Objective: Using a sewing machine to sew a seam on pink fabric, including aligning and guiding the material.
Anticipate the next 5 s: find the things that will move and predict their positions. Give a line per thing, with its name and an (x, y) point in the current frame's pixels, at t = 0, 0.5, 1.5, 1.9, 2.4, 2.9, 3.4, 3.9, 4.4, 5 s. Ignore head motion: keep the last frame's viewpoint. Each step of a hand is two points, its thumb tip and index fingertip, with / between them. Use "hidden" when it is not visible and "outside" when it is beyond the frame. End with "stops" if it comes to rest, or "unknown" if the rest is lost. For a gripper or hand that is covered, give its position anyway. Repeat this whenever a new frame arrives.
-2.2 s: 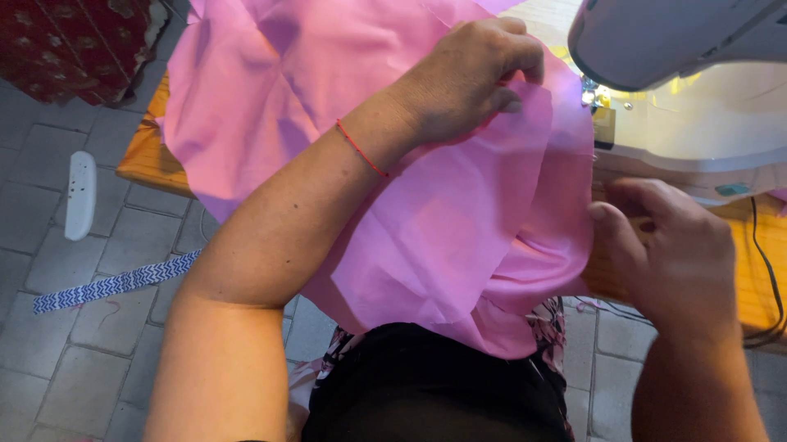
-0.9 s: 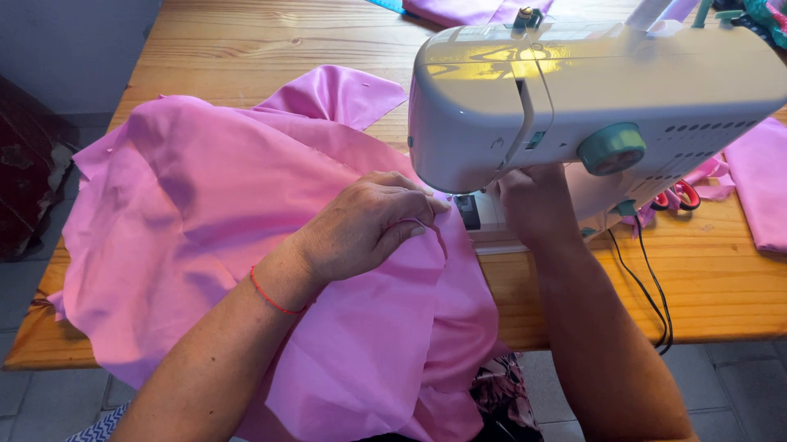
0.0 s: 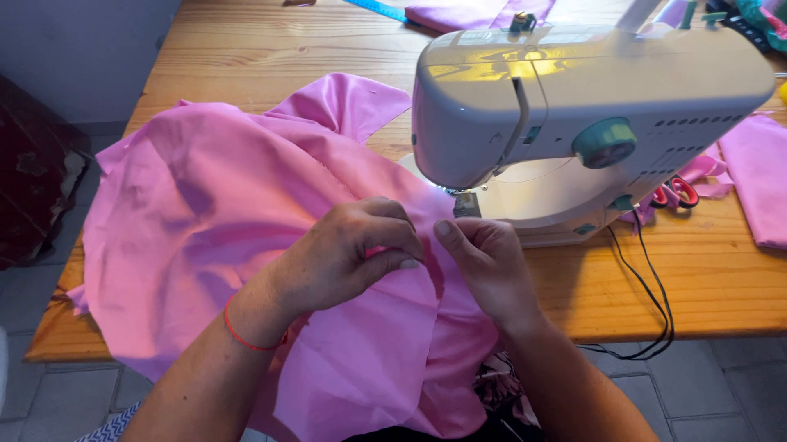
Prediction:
pink satin fabric: (283, 252) (281, 254) (283, 254) (286, 256) (286, 256) (291, 255) (296, 254) (298, 259) (300, 256) (304, 244)
left hand: (419, 262)/(413, 261) (429, 212)/(421, 210) (423, 210)/(426, 205) (421, 209)/(421, 208) (421, 202)/(422, 207) (422, 202)/(424, 198) (430, 204)/(421, 184) (432, 203)/(426, 201) (447, 227)/(438, 210) (454, 268)/(452, 209)
right hand: (438, 222)/(447, 259) (440, 225)/(417, 225) (441, 236)/(420, 224) (449, 244)/(446, 240) (441, 254)/(451, 255) (451, 253)/(464, 255) (451, 255)/(460, 258) (451, 256)/(460, 257) (452, 255)/(459, 258) (456, 257)/(474, 260)

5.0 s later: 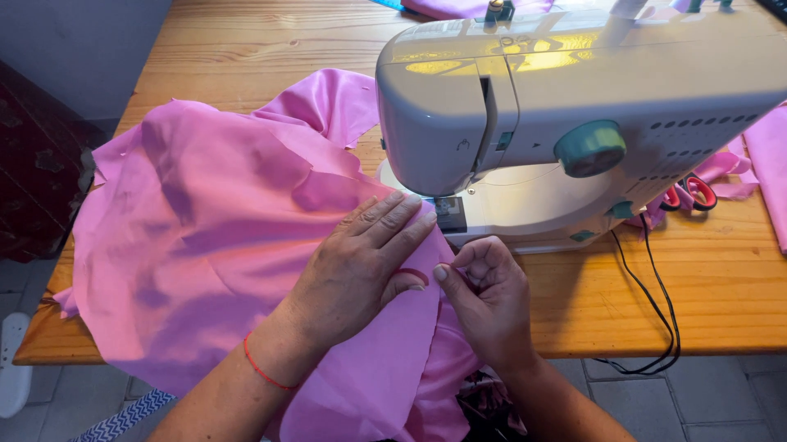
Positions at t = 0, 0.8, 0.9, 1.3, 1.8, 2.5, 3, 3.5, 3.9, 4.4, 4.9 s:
pink satin fabric: (273, 255) (274, 239) (273, 239) (273, 235) (272, 234) (273, 252) (272, 251) stops
left hand: (430, 284)/(433, 217) (445, 275)/(457, 202) (443, 276)/(457, 200) (444, 275)/(456, 200) (448, 270)/(454, 200) (465, 313)/(434, 226) (442, 293)/(444, 210) (439, 288)/(442, 210) (439, 286)/(441, 211) (433, 293)/(442, 209) (435, 295)/(441, 211)
right hand: (439, 267)/(457, 271) (500, 170)/(487, 188) (511, 163)/(505, 179) (496, 157)/(494, 174) (480, 159)/(478, 188) (452, 268)/(443, 270) (425, 293)/(425, 299) (425, 297)/(425, 301) (427, 296)/(422, 292) (562, 243)/(609, 211) (605, 239)/(609, 217)

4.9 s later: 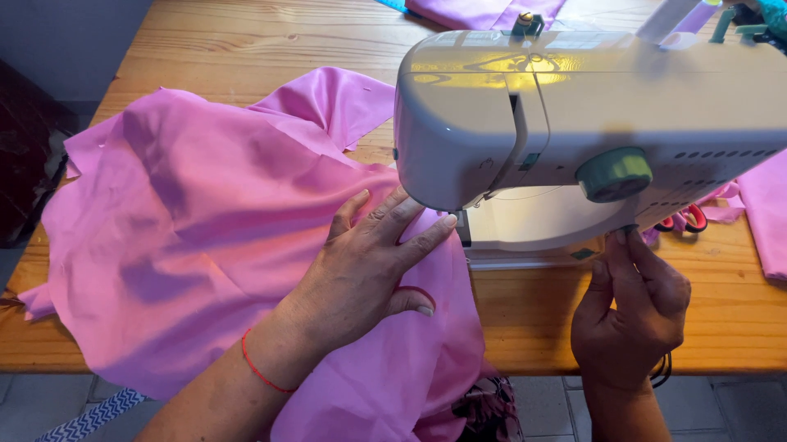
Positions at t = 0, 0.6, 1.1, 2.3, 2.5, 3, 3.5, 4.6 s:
left hand: (438, 310)/(449, 224) (438, 314)/(450, 225) (439, 320)/(449, 228) (435, 329)/(448, 236) (433, 330)/(443, 230) (437, 323)/(451, 229) (436, 321)/(450, 229) (427, 308)/(450, 223)
right hand: (611, 260)/(617, 239) (609, 259)/(616, 239) (611, 258)/(616, 240) (609, 248)/(615, 238) (650, 236)/(641, 242) (425, 354)/(415, 338) (411, 366)/(405, 361) (412, 368)/(397, 340)

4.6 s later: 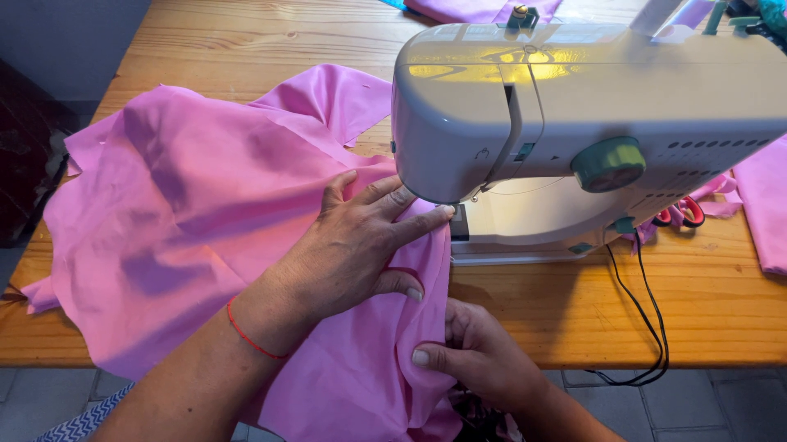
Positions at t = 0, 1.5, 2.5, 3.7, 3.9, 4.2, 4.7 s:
pink satin fabric: (262, 248) (268, 289) (279, 323) (266, 313) (263, 307) (248, 364) (231, 217)
left hand: (427, 300)/(450, 215) outside/(376, 434) outside outside outside outside outside
right hand: (412, 358)/(397, 330) outside/(432, 426) outside outside outside outside/(383, 408) (344, 392)/(354, 394)

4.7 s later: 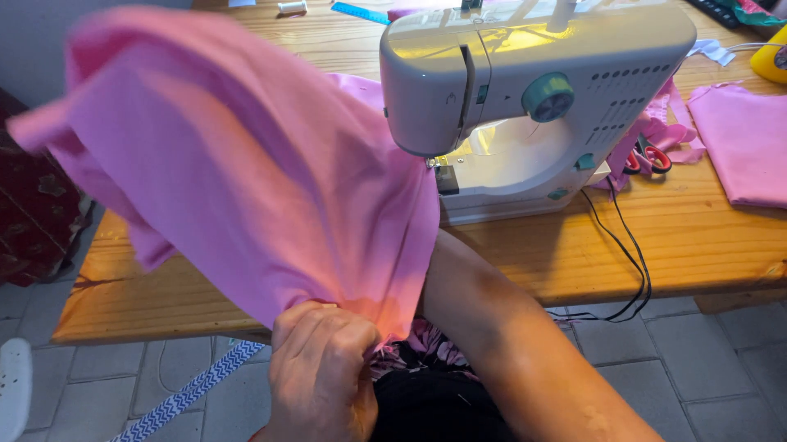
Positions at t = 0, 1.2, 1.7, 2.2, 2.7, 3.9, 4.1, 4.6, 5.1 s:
pink satin fabric: (264, 172) (303, 209) (302, 212) (292, 219) (289, 223) (289, 221) (290, 219) (304, 214) (309, 209)
left hand: (347, 348)/(373, 345) (384, 377)/(377, 397) (358, 378)/(364, 394) (340, 388)/(356, 399) (332, 396)/(354, 397) (342, 386)/(357, 398) (343, 385)/(356, 399) (386, 376)/(376, 392) (409, 382)/(398, 388)
right hand: (366, 335)/(375, 336) (428, 219)/(419, 226) (428, 223)/(420, 241) (423, 240)/(413, 256) (425, 239)/(412, 255) (421, 239)/(411, 257) (418, 240)/(411, 250) (445, 262)/(427, 271) (432, 196)/(414, 193)

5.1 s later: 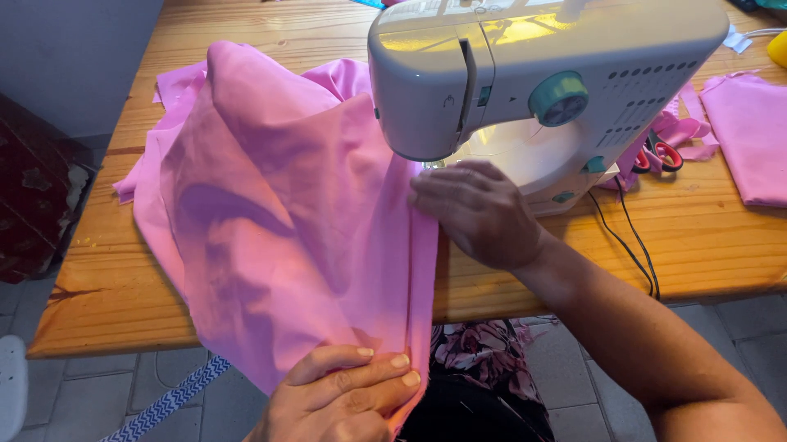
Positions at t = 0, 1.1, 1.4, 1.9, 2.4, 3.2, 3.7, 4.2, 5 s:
pink satin fabric: (293, 221) (292, 214) (279, 182) (280, 148) stops
left hand: (403, 414)/(392, 418) (358, 392)/(356, 395) (400, 216)/(414, 199) (393, 167)/(400, 177) (392, 171)/(396, 177) (386, 172)/(385, 176) (380, 168)/(379, 174) (376, 167)/(376, 171) (374, 164)/(380, 164)
right hand: (429, 202)/(410, 199) (437, 208)/(416, 210) (437, 218)/(416, 212) (436, 214)/(420, 212) (435, 209)/(424, 209) (435, 202)/(421, 200) (435, 205)/(419, 200) (436, 198)/(421, 195) (437, 190)/(423, 191)

